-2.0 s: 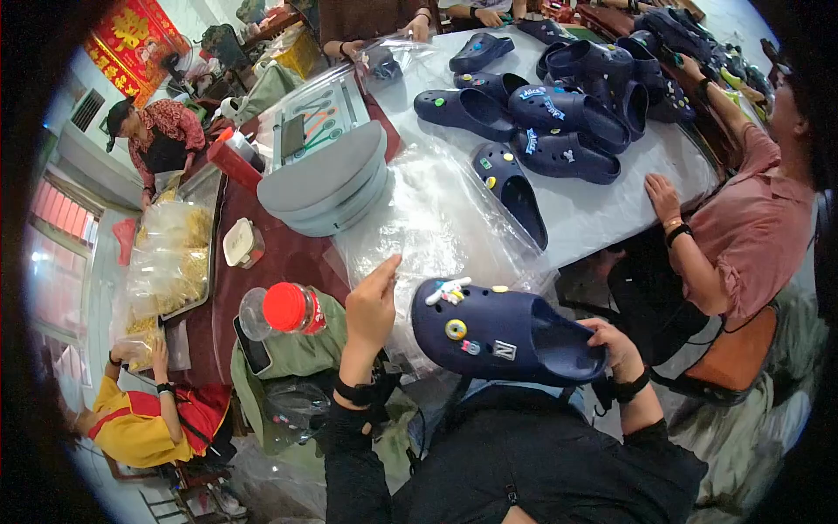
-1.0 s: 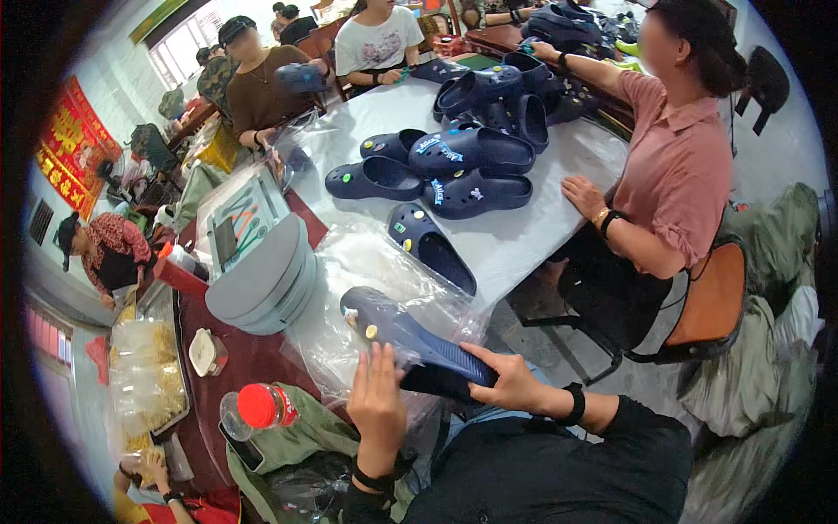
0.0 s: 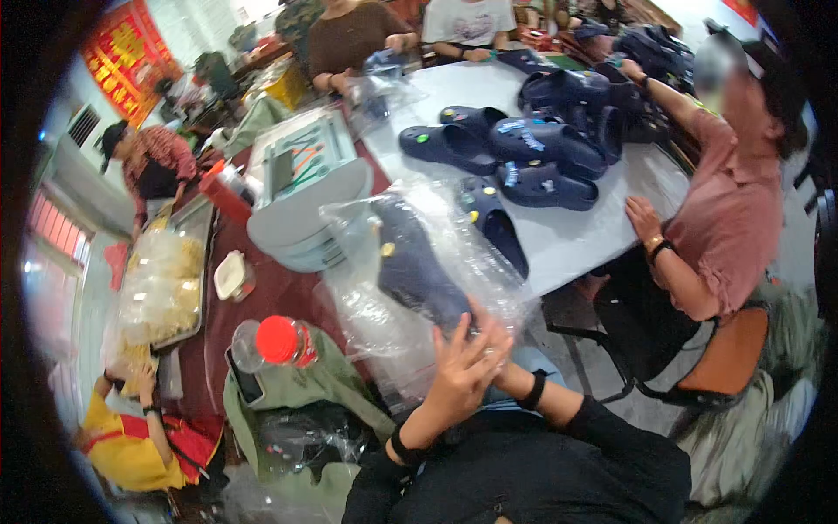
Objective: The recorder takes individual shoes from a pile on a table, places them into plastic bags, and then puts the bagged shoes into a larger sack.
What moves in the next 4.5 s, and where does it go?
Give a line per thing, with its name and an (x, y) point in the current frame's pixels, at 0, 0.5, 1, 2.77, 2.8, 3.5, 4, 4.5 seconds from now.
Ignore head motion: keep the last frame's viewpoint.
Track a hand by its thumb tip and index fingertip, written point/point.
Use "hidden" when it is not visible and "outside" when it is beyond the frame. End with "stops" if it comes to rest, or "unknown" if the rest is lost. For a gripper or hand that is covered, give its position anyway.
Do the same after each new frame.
navy clog with white figure and N charms: (419, 269) (386, 289) (376, 281) (371, 281) (368, 283) (387, 285) (379, 287) (392, 293)
navy clog with blue lettering charms: (547, 144) (547, 144) (537, 148) (526, 376) (527, 370) (549, 322) (514, 337) (447, 284)
clear plastic bag: (426, 262) (427, 273) (427, 274) (415, 273) (417, 272) (406, 263) (408, 265) (412, 281)
left hand: (496, 367)/(509, 345) (447, 357)/(444, 327) (433, 355)/(434, 327) (429, 355)/(441, 316) (429, 352)/(438, 316) (474, 321)/(459, 295) (488, 324)/(477, 287) (522, 361)/(524, 325)
right hand: (454, 342)/(466, 304) (500, 318)/(489, 315) (581, 177)/(579, 174) (590, 403)/(597, 393) (588, 401)/(595, 391) (574, 385)/(596, 385) (545, 396)/(569, 387) (495, 366)/(489, 346)

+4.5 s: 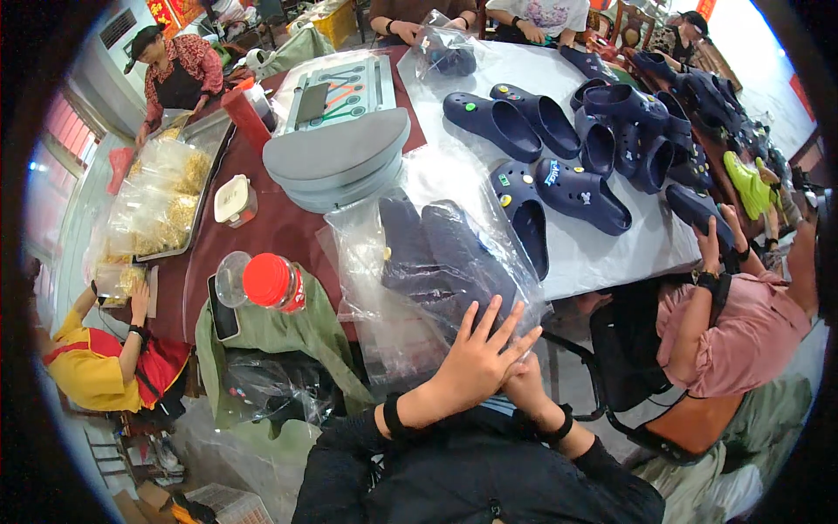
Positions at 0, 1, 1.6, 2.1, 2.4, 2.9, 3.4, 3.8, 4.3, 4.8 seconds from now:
navy clog with white figure and N charms: (409, 255) (377, 286) (389, 280) (162, 453) (176, 461) (245, 446) (239, 437) (230, 449) (229, 451) (195, 449)
navy clog with blue lettering charms: (469, 262) (431, 234) (431, 227) (200, 365) (216, 413) (275, 417) (251, 398) (234, 420) (232, 434) (210, 447)
clear plastic bag: (432, 249) (375, 281) (398, 274) (169, 426) (197, 443) (254, 437) (243, 420) (231, 436) (233, 445) (206, 436)
green woven sack: (279, 367) (279, 367) (283, 376) (317, 431) (281, 356) (284, 375) (283, 370) (284, 384) (288, 383) (274, 389)
left hand: (522, 365)/(536, 328) (462, 363)/(470, 346) (243, 418)/(217, 422) (289, 427)/(283, 427) (279, 439)/(277, 434) (228, 457)/(235, 446) (228, 449)/(236, 454) (238, 448)/(232, 447) (233, 446)/(231, 444) (210, 446)/(210, 442)
right hand: (492, 361)/(491, 338) (442, 322)/(468, 267) (491, 314)/(517, 274) (402, 403)/(370, 344) (369, 417)/(316, 395) (306, 444)/(298, 438) (271, 434)/(255, 428) (287, 430)/(254, 420) (306, 434)/(269, 425) (340, 410)/(339, 408)

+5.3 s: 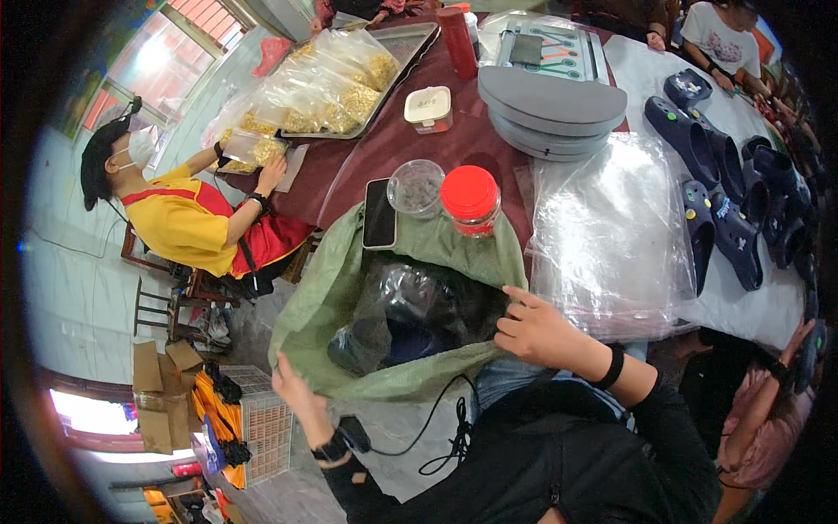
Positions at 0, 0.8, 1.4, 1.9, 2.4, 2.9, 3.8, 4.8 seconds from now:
green woven sack: (399, 308) (412, 309) (430, 307) (471, 287) (558, 265) (512, 289) stops
clear jar with red lid: (471, 199) (471, 199) (471, 199) (472, 199) (469, 180) (478, 180) stops
navy clog with yellow and green charms: (698, 233) (698, 233) (698, 233) (698, 233) (698, 233) (698, 233) (691, 235) (721, 277)
left hand: (282, 350)/(294, 348) (320, 357)/(316, 370) (391, 230)/(384, 207) (474, 232)/(457, 206) (475, 216)/(450, 193) (547, 293)/(547, 272) (563, 304)/(568, 278) (543, 278)/(559, 252)
right hand: (515, 342)/(513, 340) (519, 342)/(523, 341) (526, 323)/(531, 323) (520, 325)/(523, 324) (513, 321)/(509, 304) (657, 269)/(677, 247) (697, 273)/(704, 244) (715, 334)/(728, 309)

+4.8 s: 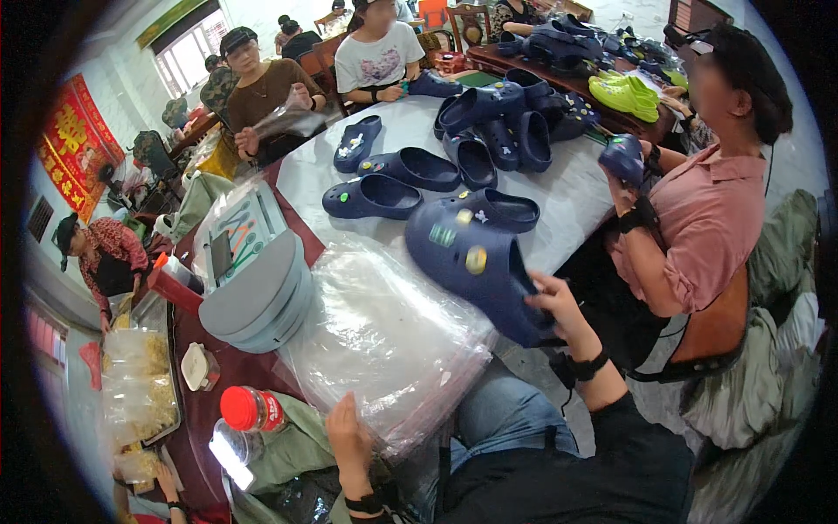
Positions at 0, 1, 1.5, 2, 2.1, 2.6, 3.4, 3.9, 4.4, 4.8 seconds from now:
navy clog with yellow and green charms: (482, 269) (455, 375) (416, 360) (404, 354) (402, 352) (392, 343) (382, 322) (368, 353) (357, 347) (344, 346)
clear plastic bag: (389, 343) (364, 333) (379, 337) (374, 331) (376, 330) (371, 332) (381, 317) (390, 338) (393, 341) (392, 347)
left hand: (361, 422)/(351, 396) (354, 366)/(343, 345) (382, 375)/(372, 347) (401, 382)/(389, 356) (404, 384)/(392, 358) (435, 381)/(424, 355) (491, 402)/(492, 370) (352, 375)/(375, 356) (355, 377)/(379, 362) (391, 387)/(368, 375)
right hand: (529, 304)/(520, 273) (516, 367)/(496, 347) (471, 384)/(457, 364) (460, 387)/(444, 366) (455, 385)/(439, 364) (449, 377)/(438, 358) (439, 363)/(435, 330) (414, 407)/(404, 356) (404, 399)/(394, 357) (397, 391)/(375, 357)

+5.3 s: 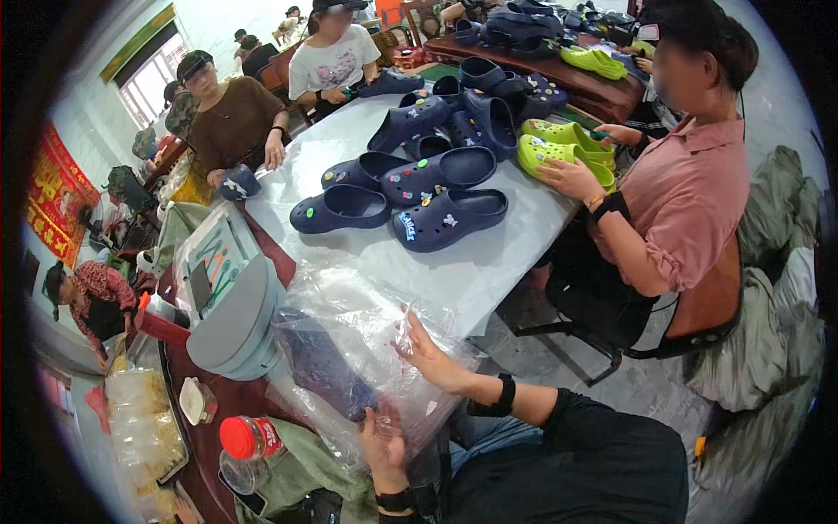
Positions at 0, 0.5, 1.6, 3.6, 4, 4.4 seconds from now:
navy clog with blue lettering and grey charm: (449, 219) (448, 218) (361, 272) stops
pair of lime green clogs: (567, 155) (567, 155) (567, 155) (346, 154) (322, 212) (322, 212)
navy clog with small charms: (428, 145) (428, 145) (428, 145) (428, 145) (428, 145) (442, 184)
left hand: (366, 408)/(373, 399) (365, 409)/(372, 402) (366, 419)/(368, 411) (374, 407)/(383, 400) (370, 408)/(378, 402) (364, 426)/(362, 409)
right hand: (400, 347)/(411, 306) (445, 215)/(476, 175) (423, 210)/(426, 195) (399, 184)/(406, 175) (407, 179)/(415, 152) (447, 230)/(446, 222)

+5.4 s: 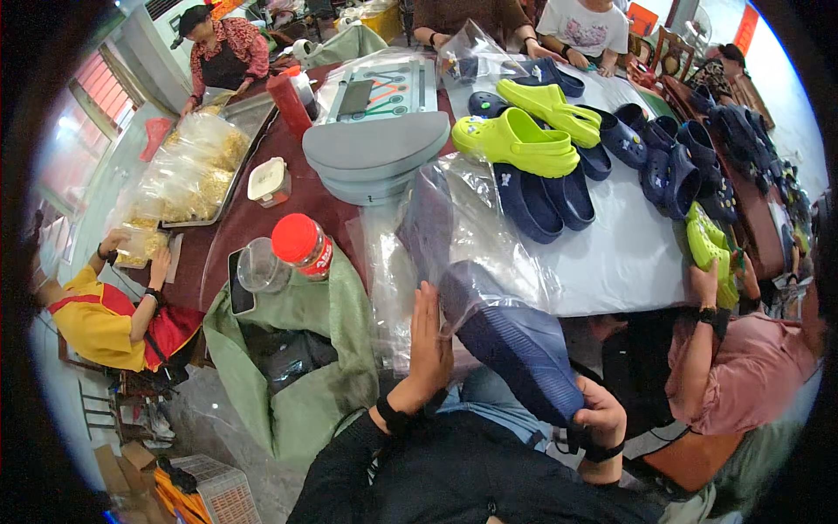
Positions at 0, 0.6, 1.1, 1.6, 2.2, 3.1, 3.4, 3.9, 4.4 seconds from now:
green woven sack: (291, 356) (291, 356) (291, 356) (291, 356) (249, 357) (338, 300) (308, 317) (295, 336) (297, 344)
navy clog with yellow and green charms: (427, 223) (428, 235) (442, 238) (458, 257) (292, 369) hidden hidden (288, 369) (288, 369)
clear plastic bag: (474, 242) (468, 255) (468, 250) (468, 270) (283, 370) (319, 360) (329, 357) (291, 365) (291, 365)
navy clog with small charms: (511, 341) (480, 275) (475, 230) (467, 240) (296, 339) hidden hidden (304, 374) (304, 374)
left hand: (449, 323)/(432, 287) (458, 339)/(457, 306) (467, 355)/(488, 330) (485, 377)/(488, 338) (332, 402)/(338, 387) (337, 408)/(342, 389) (354, 397)/(357, 382) (348, 375)/(349, 368) (352, 359)/(333, 365)
right hand: (576, 417)/(565, 397) (490, 363)/(489, 341) (488, 293)/(501, 271) (473, 311)/(484, 269) (374, 409)/(357, 358) (365, 403)/(353, 396) (374, 415)/(375, 408) (372, 384)/(368, 377) (460, 304)/(462, 274)

